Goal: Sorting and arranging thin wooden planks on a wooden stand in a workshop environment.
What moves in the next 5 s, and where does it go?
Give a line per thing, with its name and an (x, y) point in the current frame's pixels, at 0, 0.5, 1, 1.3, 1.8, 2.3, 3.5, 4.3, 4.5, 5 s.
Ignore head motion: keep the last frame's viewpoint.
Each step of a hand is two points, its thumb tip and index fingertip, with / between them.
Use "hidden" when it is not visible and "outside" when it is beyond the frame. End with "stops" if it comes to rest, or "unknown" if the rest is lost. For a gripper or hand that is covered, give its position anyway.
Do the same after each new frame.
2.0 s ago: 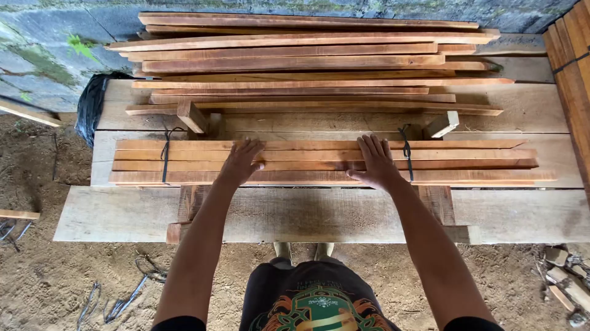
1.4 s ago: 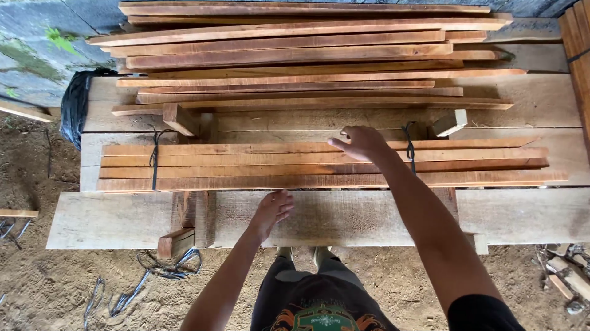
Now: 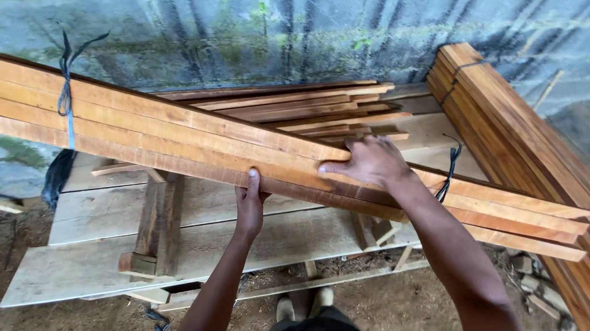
tied bundle of wooden planks: (286, 164) (423, 150) (512, 159) (523, 155) (549, 159) (566, 154) (579, 143) (570, 140) stops
left hand: (254, 172)/(248, 165) (385, 132)/(368, 129) (473, 131)/(446, 138) (489, 123)/(462, 136) (526, 129)/(491, 138) (546, 131)/(514, 126) (534, 140)/(530, 125) (455, 168)/(451, 155) (395, 175)/(389, 163) (288, 178)/(278, 162)
right hand: (319, 166)/(347, 153) (482, 142)/(494, 153) (568, 141)/(565, 164) (570, 136)/(566, 165) outside/(588, 180) (564, 149)/(584, 138) (549, 148)/(560, 128) (463, 169)/(467, 152) (409, 181)/(412, 162) (344, 177)/(343, 152)

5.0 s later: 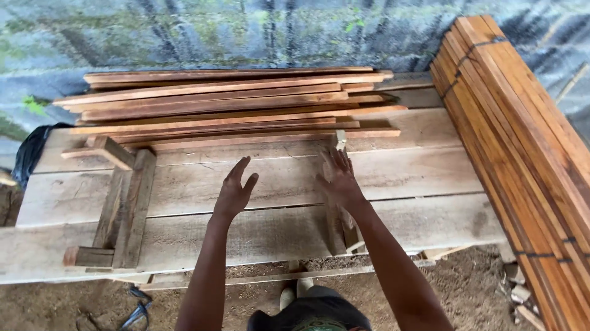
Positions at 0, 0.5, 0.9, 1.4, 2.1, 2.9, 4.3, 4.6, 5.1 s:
thin wooden plank with pointed tip: (235, 120) (235, 120) (235, 120) (235, 120) (251, 129) (231, 128) (254, 172) stops
left hand: (257, 175)/(250, 157) (227, 179)/(222, 166) (189, 152)/(187, 141) (185, 125)/(186, 116) (183, 132)/(178, 118) (149, 127)/(139, 120) (184, 167)/(180, 162) (185, 173)/(180, 164) (187, 179)/(178, 170)
right hand: (317, 177)/(320, 150) (287, 165)/(293, 148) (267, 141)/(277, 132) (270, 122)/(275, 111) (274, 119)/(279, 110) (259, 115)/(280, 103) (277, 167)/(282, 158) (278, 167)/(283, 158) (278, 174)/(284, 163)

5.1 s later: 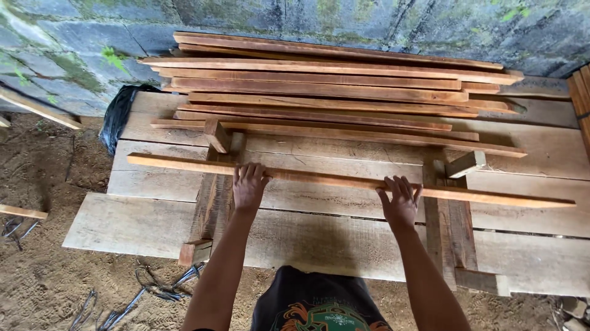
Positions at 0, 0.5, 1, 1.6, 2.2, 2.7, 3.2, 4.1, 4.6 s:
thin wooden plank with pointed tip: (334, 180) (335, 183) (335, 192) (332, 190) (328, 189) (332, 189) (330, 192) (336, 200) (335, 212)
left hand: (271, 179)/(264, 169) (268, 178)/(261, 176) (281, 199)/(264, 183) (276, 186)/(268, 178) (274, 185)/(265, 173) (268, 180)/(264, 172) (266, 179)/(264, 175) (272, 184)/(269, 185) (272, 200)/(272, 197)
right hand: (376, 190)/(385, 178) (376, 193)/(387, 186) (371, 197)/(378, 185) (369, 196)/(381, 194) (368, 197)/(379, 189) (377, 191)/(379, 183) (377, 197)/(382, 185) (382, 213)/(387, 203) (372, 225)/(390, 222)

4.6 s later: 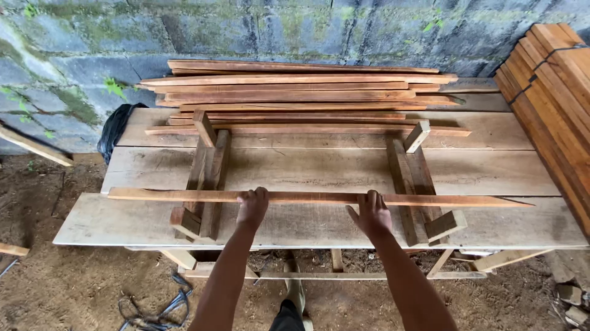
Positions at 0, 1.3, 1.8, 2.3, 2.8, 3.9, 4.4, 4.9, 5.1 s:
thin wooden plank with pointed tip: (315, 198) (315, 211) (308, 216) stops
thin reddish wooden plank: (309, 129) (309, 129) (309, 129) (309, 129) (306, 119) (310, 151) stops
left hand: (259, 196)/(259, 193) (271, 215)/(264, 209) (260, 169)/(256, 176) (258, 143)/(255, 126) (255, 123)/(248, 119) (260, 148)/(257, 148) (263, 145)/(255, 147) (262, 149)/(254, 142) (258, 147)/(254, 140)
right hand: (348, 206)/(364, 200) (364, 205)/(370, 213) (360, 157)/(366, 165) (351, 140)/(355, 122) (360, 124)/(363, 115) (348, 151)/(356, 153) (346, 150)/(359, 157) (348, 154)/(360, 158) (350, 157)/(360, 157)

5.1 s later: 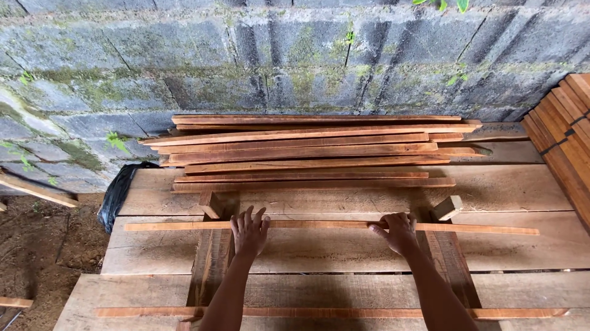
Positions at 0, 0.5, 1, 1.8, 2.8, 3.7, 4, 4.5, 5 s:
thin reddish wooden plank: (327, 224) (326, 234) (331, 245) (330, 253) (325, 266) (330, 281) (327, 295) (324, 295) (325, 302)
left hand: (268, 219)/(264, 209) (270, 235)/(265, 227) (270, 251)/(265, 242) (278, 255)/(265, 244) (275, 275)/(271, 264) (275, 274)/(271, 279) (273, 275)/(272, 287) (272, 278)/(268, 287) (276, 258)/(265, 261)
right hand: (371, 227)/(381, 224) (378, 237)/(383, 230) (377, 257)/(389, 240) (376, 259)/(386, 248) (379, 272)/(386, 265) (380, 279)/(385, 280) (380, 279)/(391, 292) (382, 272)/(389, 287) (372, 239)/(378, 248)

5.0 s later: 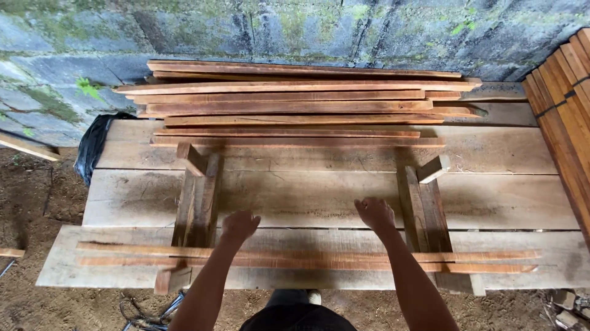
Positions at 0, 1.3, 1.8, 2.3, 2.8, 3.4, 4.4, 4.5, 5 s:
long pale tapered wooden plank: (300, 86) (298, 85) (289, 158) (295, 179) (300, 184) (297, 203) (291, 217) (292, 216) (291, 231)
left hand: (259, 218)/(248, 220) (250, 101)/(242, 95) (239, 172)/(221, 164) (252, 187)/(245, 172) (252, 177)/(247, 177) (250, 206)/(243, 192) (240, 231)/(238, 219) stops
right hand: (355, 202)/(361, 210) (360, 102)/(369, 91) (370, 169)/(390, 161) (356, 194)/(367, 181) (363, 186)/(365, 180) (361, 205)/(369, 194) (366, 225)/(373, 211) (366, 223)/(373, 213) (360, 232)/(368, 227)

